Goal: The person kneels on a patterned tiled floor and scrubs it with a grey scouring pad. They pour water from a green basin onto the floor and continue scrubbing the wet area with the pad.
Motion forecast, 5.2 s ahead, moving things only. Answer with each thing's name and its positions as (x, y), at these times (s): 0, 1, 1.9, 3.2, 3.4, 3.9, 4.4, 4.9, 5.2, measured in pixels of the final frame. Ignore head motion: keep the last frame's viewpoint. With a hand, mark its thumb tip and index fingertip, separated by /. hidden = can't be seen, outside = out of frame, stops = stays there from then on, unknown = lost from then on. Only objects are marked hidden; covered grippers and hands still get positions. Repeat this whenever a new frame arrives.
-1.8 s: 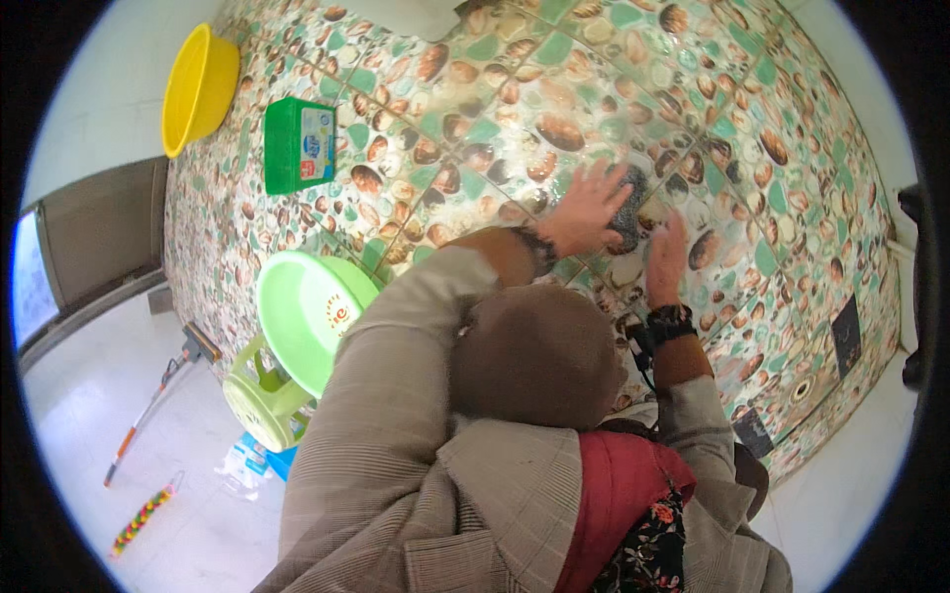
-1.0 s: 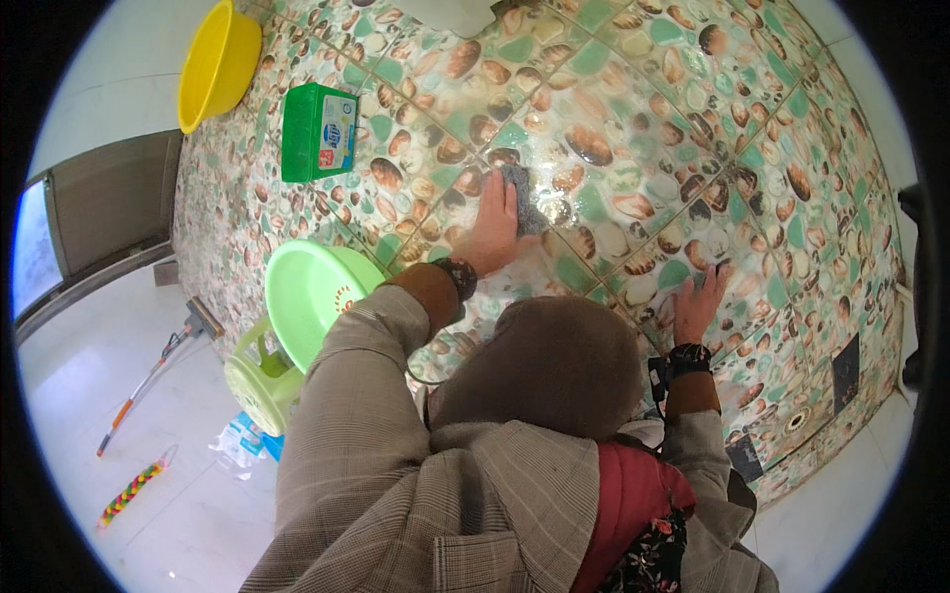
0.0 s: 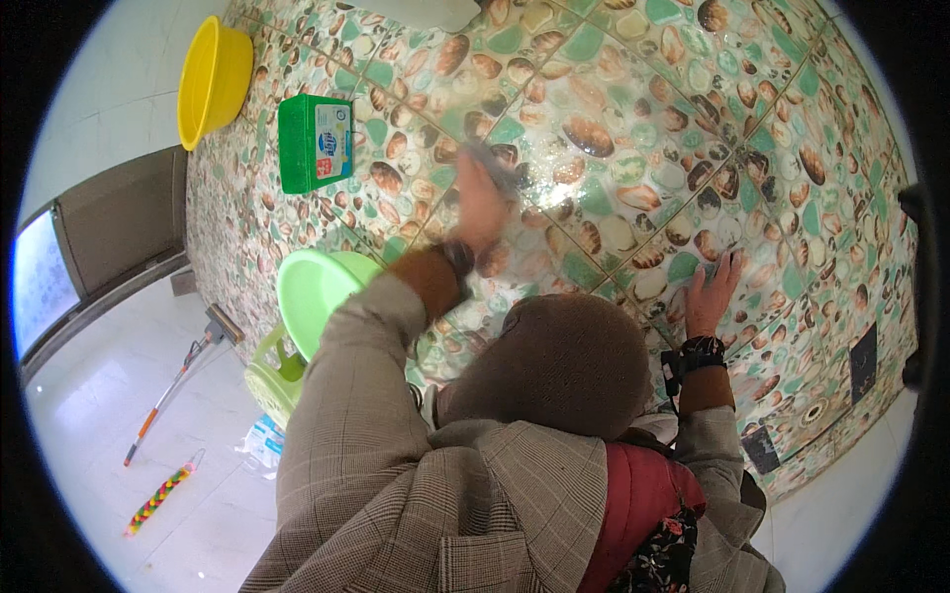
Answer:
grey scouring pad: (491, 169) (497, 168) (529, 43) (600, 34) (732, 133) (675, 80) (762, 210) (828, 313) (739, 208)
left hand: (495, 173)/(466, 149) (491, 184)/(477, 152) (558, 81)/(553, 57) (611, 67)/(614, 41) (714, 155)/(727, 139) (667, 116)/(680, 87) (600, 159)/(619, 107) (573, 167)/(597, 99) (581, 168)/(602, 98)
right hand: (702, 270)/(725, 253) (701, 267)/(725, 251) (694, 275)/(718, 252) (688, 276)/(712, 249) (693, 276)/(716, 249) (690, 274)/(712, 247) (727, 234)/(755, 222) (799, 292)/(809, 284) (730, 238)/(734, 223)

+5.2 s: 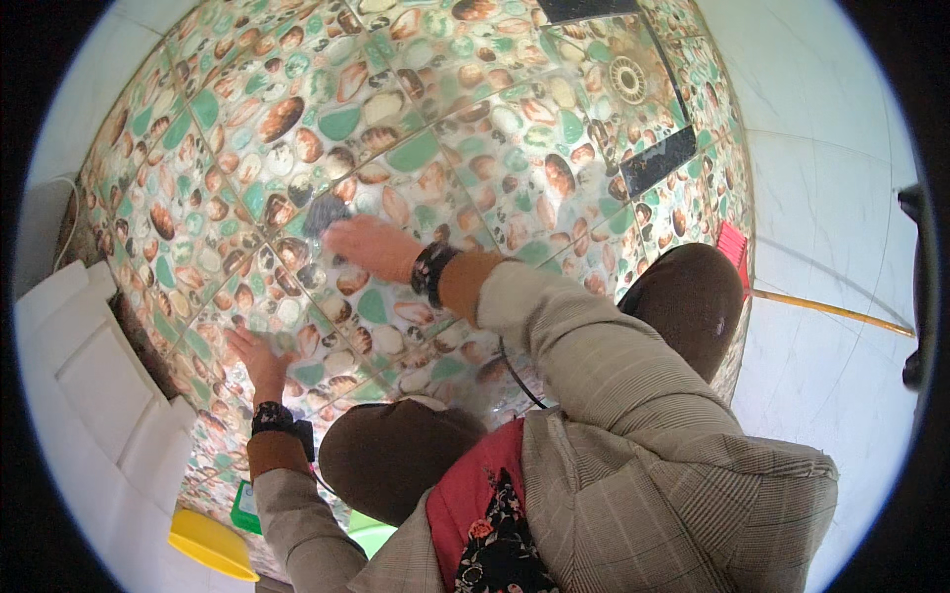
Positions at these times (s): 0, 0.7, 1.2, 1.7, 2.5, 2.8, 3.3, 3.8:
grey scouring pad: (328, 219) (528, 113) (583, 161) (341, 340) (261, 204) (285, 384) (251, 354) (257, 302)
left hand: (295, 360)/(241, 330) (287, 355)/(239, 327) (280, 353)/(236, 321) (297, 369)/(248, 361) (335, 412)/(288, 430) stops
right hand: (358, 232)/(344, 225) (515, 150)/(512, 135) (559, 189)/(561, 179) (372, 340)/(356, 343) (278, 254)/(265, 242) (304, 376)/(292, 383) (274, 349)/(259, 351) (292, 314)/(276, 311)

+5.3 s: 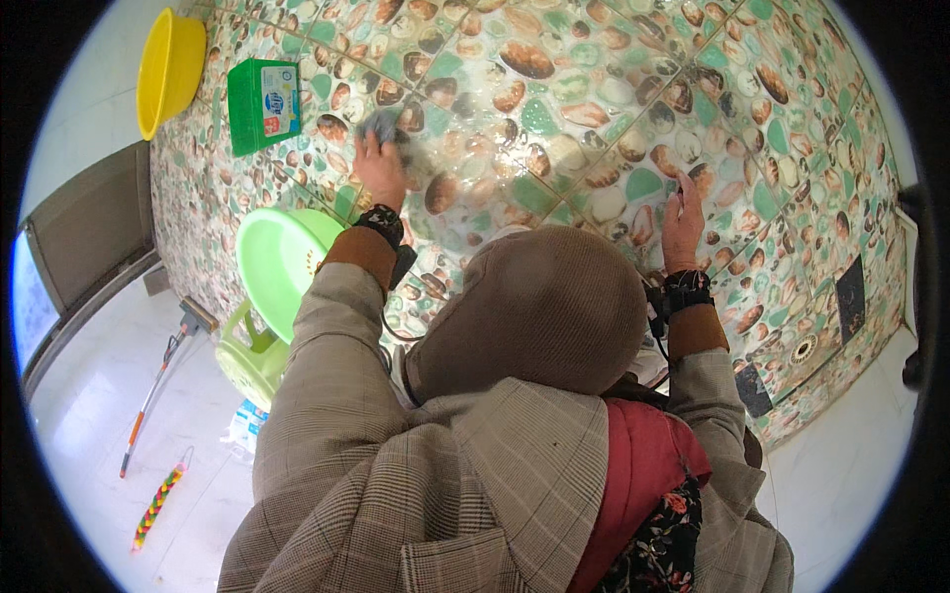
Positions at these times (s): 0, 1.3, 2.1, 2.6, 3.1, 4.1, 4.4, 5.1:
grey scouring pad: (378, 129) (464, 13) outside (707, 136) (769, 211) (612, 77) (809, 251) (816, 255)
left hand: (414, 143)/(395, 123) (475, 48)/(474, 35) (477, 12)/outside (573, 100)/(565, 34) (535, 102)/(534, 27) (520, 98)/(524, 28) (532, 106)/(533, 29) (512, 97)/(525, 27)
right hand: (671, 197)/(679, 174) (677, 225)/(698, 202) (671, 226)/(695, 201) (667, 148)/(709, 137) (745, 218)/(759, 209) (615, 109)/(617, 89) (792, 229)/(795, 228) (788, 238)/(807, 240)

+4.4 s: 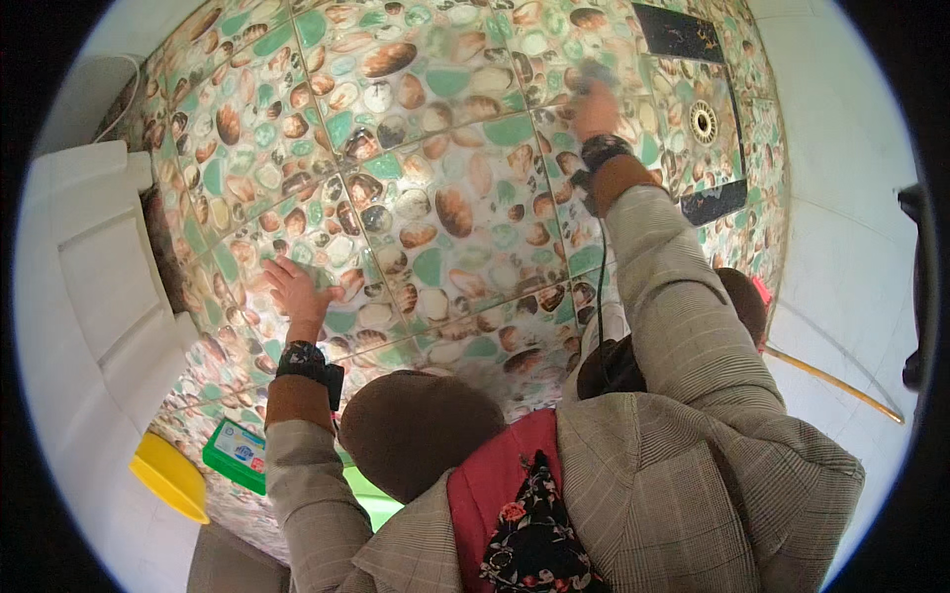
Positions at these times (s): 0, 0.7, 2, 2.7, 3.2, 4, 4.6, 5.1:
grey scouring pad: (595, 79) (602, 74) (410, 120) (482, 106) (510, 118) (363, 160) (322, 151) (344, 126)
left hand: (338, 292)/(276, 258) (326, 299)/(273, 259) (343, 289)/(281, 255) (332, 290)/(289, 248) (269, 456)/(228, 443) (363, 223)/(346, 174) (318, 164)/(316, 127) (355, 148)/(337, 111)
right hand: (562, 91)/(565, 85) (569, 103)/(580, 80) (419, 158)/(410, 150) (498, 140)/(487, 118) (513, 152)/(504, 132) (449, 173)/(440, 137) (536, 179)/(539, 145) (533, 181)/(538, 147)

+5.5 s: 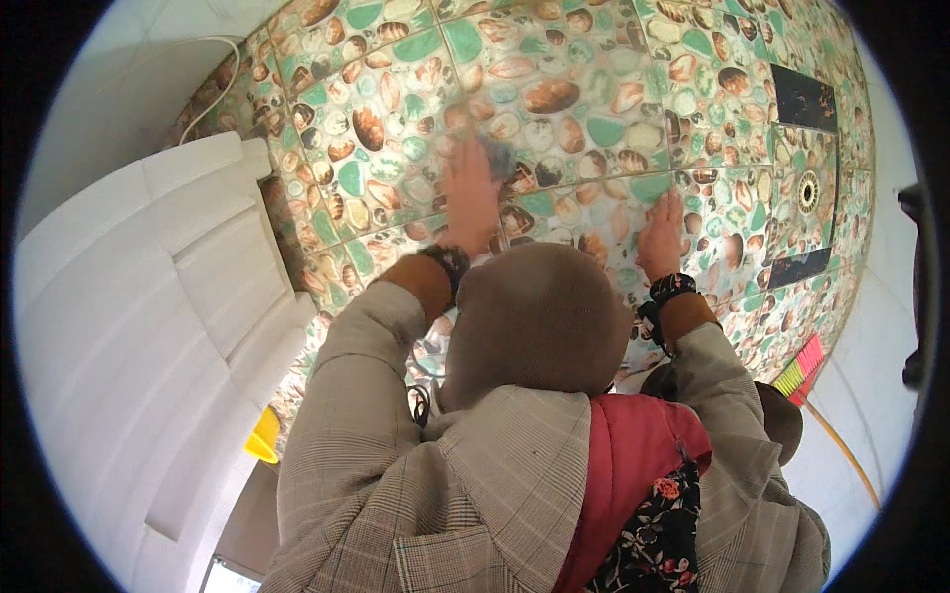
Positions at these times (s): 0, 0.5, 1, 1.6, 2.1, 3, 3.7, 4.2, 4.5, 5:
grey scouring pad: (487, 159) (486, 144) (491, 116) (525, 209) (533, 195) (349, 201) (335, 230) (303, 231) (339, 149) (315, 136)
left hand: (495, 168)/(474, 133) (491, 156)/(473, 119) (497, 145)/(482, 107) (511, 213)/(526, 185) (523, 209)/(536, 175) (382, 196)/(344, 186) (349, 227)/(326, 232) (318, 220)/(306, 229) (343, 168)/(328, 165) (321, 145)/(305, 151)

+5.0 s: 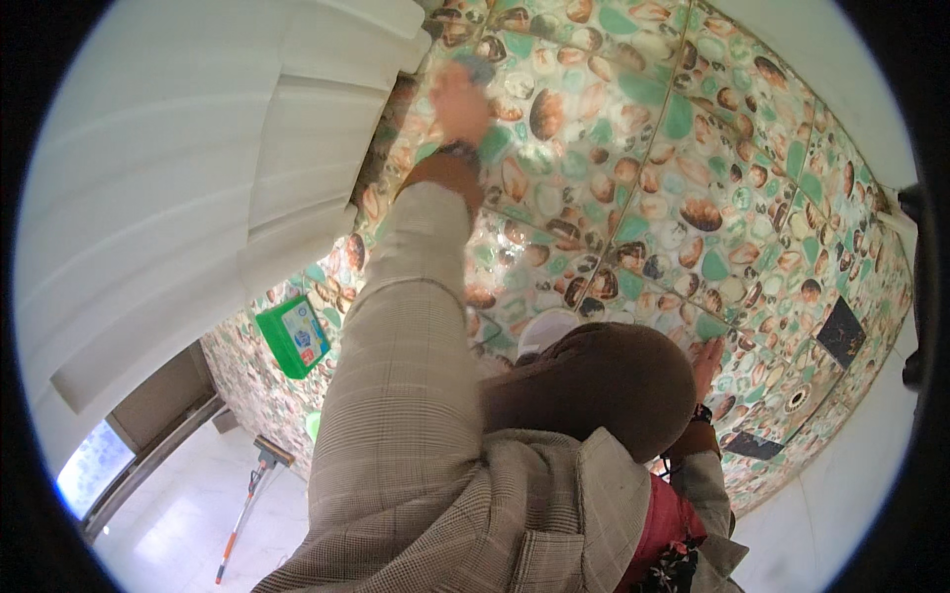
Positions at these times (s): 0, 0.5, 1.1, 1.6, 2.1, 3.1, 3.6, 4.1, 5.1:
grey scouring pad: (471, 73) (419, 105) (411, 157) (440, 161) (397, 170) (393, 167) (431, 158) (619, 190) (607, 199)
left hand: (470, 85)/(450, 78) (426, 120)/(414, 114) (429, 170)/(412, 154) (449, 187)/(428, 163) (422, 186)/(394, 170) (408, 180)/(390, 169) (446, 172)/(419, 151) (603, 201)/(610, 166) (591, 207)/(597, 176)

